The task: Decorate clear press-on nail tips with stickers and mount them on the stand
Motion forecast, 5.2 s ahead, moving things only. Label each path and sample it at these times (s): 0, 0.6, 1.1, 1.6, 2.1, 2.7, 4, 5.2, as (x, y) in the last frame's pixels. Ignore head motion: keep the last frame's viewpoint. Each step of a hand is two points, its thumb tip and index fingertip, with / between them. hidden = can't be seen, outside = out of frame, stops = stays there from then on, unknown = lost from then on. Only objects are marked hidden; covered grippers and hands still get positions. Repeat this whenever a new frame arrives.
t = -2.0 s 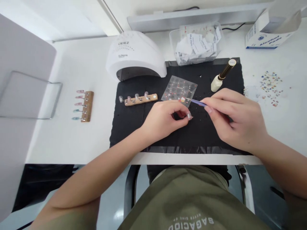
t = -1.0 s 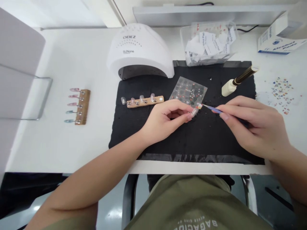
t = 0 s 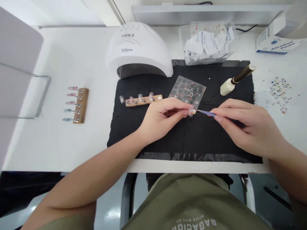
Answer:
right hand: (217, 116)/(208, 121) (217, 116)/(206, 122) (217, 116)/(207, 122) (217, 117)/(207, 124) (216, 117)/(207, 122) (216, 116)/(208, 120) (218, 115)/(205, 105) (214, 121)/(197, 113)

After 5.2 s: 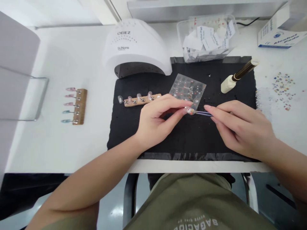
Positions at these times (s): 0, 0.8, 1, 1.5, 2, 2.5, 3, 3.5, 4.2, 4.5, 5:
left hand: (187, 109)/(195, 107) (188, 110)/(196, 109) (189, 111)/(196, 109) (189, 111)/(197, 109) (189, 111)/(195, 109) (189, 111)/(194, 109) (190, 111)/(198, 112) (190, 111)/(198, 112) (189, 111)/(197, 112) (189, 111)/(198, 112) (187, 111)/(195, 112)
right hand: (215, 119)/(197, 112) (214, 119)/(198, 112) (215, 118)/(202, 111) (215, 115)/(205, 109) (215, 116)/(204, 111) (218, 115)/(206, 109) (217, 116)/(201, 108) (216, 117)/(201, 111) (215, 119)/(198, 112) (216, 118)/(202, 113) (214, 119)/(198, 112)

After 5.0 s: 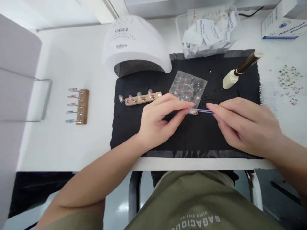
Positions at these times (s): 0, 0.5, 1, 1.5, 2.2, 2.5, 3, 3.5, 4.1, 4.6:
right hand: (216, 115)/(200, 109) (219, 114)/(206, 107) (218, 114)/(205, 107) (218, 114)/(206, 106) (219, 114)/(202, 108) (220, 114)/(202, 108) (218, 115)/(202, 109) (219, 115)/(202, 108) stops

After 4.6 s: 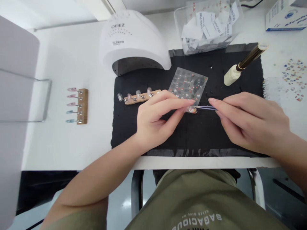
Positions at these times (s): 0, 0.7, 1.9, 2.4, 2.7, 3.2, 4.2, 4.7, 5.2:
purple tweezers: (208, 108) (209, 108) (209, 109) (211, 107) (209, 103) (217, 111) (214, 111) stops
decorated nail tip on metal holder: (192, 110) (191, 108) (191, 105) (190, 104) (180, 97) (192, 110) (204, 124) (205, 122) (202, 120)
small orange nail sticker: (194, 111) (193, 109) (193, 107) (192, 105) (183, 98) (193, 113) hidden hidden hidden
left hand: (186, 106)/(197, 106) (186, 104)/(196, 105) (188, 104)/(199, 105) (187, 103)/(195, 104) (183, 101)/(183, 98) (195, 116)/(198, 100) (205, 130)/(206, 107) (126, 126)/(109, 112) (137, 105)/(119, 84)
right hand: (220, 112)/(201, 104) (221, 112)/(204, 104) (221, 113)/(202, 106) (221, 112)/(206, 104) (217, 108)/(209, 103) (214, 109)/(204, 105) (205, 125)/(202, 129) (204, 125)/(204, 128) (202, 124)/(201, 125)

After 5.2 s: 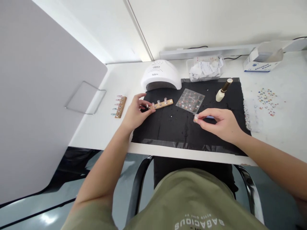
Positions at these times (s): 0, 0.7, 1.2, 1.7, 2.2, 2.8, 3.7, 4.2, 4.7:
decorated nail tip on metal holder: (196, 118) (212, 100) (216, 98) (207, 87) (210, 88) (207, 85) (204, 83) stops
wooden stand with clear nail tips: (161, 105) (191, 105) (195, 102) (189, 95) (193, 101) (193, 97) (191, 95) stops
clear press-on nail tip: (166, 100) (203, 101) (206, 98) (199, 87) (184, 115) (186, 119) (188, 123) (190, 127) (192, 128)
left hand: (155, 110)/(146, 96) (181, 110)/(170, 81) (184, 106)/(172, 81) (178, 102)/(163, 81) (188, 110)/(175, 94) (187, 109)/(173, 93) (184, 105)/(172, 92) stops
right hand: (197, 121)/(195, 121) (208, 105)/(209, 102) (211, 102)/(213, 100) (213, 100)/(214, 97) (203, 108)/(202, 96) (191, 124)/(178, 121) (190, 124)/(188, 124) (193, 125)/(189, 128) (189, 132)/(196, 129)

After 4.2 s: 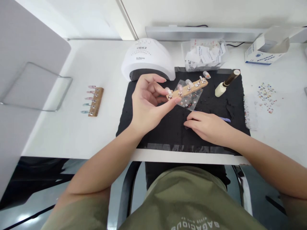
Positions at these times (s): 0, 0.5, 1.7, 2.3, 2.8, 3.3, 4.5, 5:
decorated nail tip on metal holder: (207, 75) (207, 76) (205, 75) (205, 76) (205, 76) (206, 76) (220, 96) (221, 103)
wooden stand with clear nail tips: (188, 89) (188, 89) (186, 89) (186, 90) (186, 89) (186, 89) (196, 100) (197, 103)
clear press-on nail tip: (186, 126) (188, 127) (194, 124) (194, 123) (195, 122) (198, 121) (219, 99) (213, 103)
left hand: (181, 103)/(163, 83) (181, 103)/(163, 83) (180, 101)/(161, 82) (181, 101)/(161, 83) (181, 103)/(160, 82) (179, 102)/(160, 82) (185, 111)/(173, 93) (186, 114)/(178, 95)
right hand: (190, 124)/(185, 127) (185, 131)/(193, 128) (195, 126)/(198, 127) (198, 123)/(190, 124) (198, 123)/(193, 123) (200, 119)/(194, 121) (220, 103)/(216, 95) (211, 106)/(206, 102)

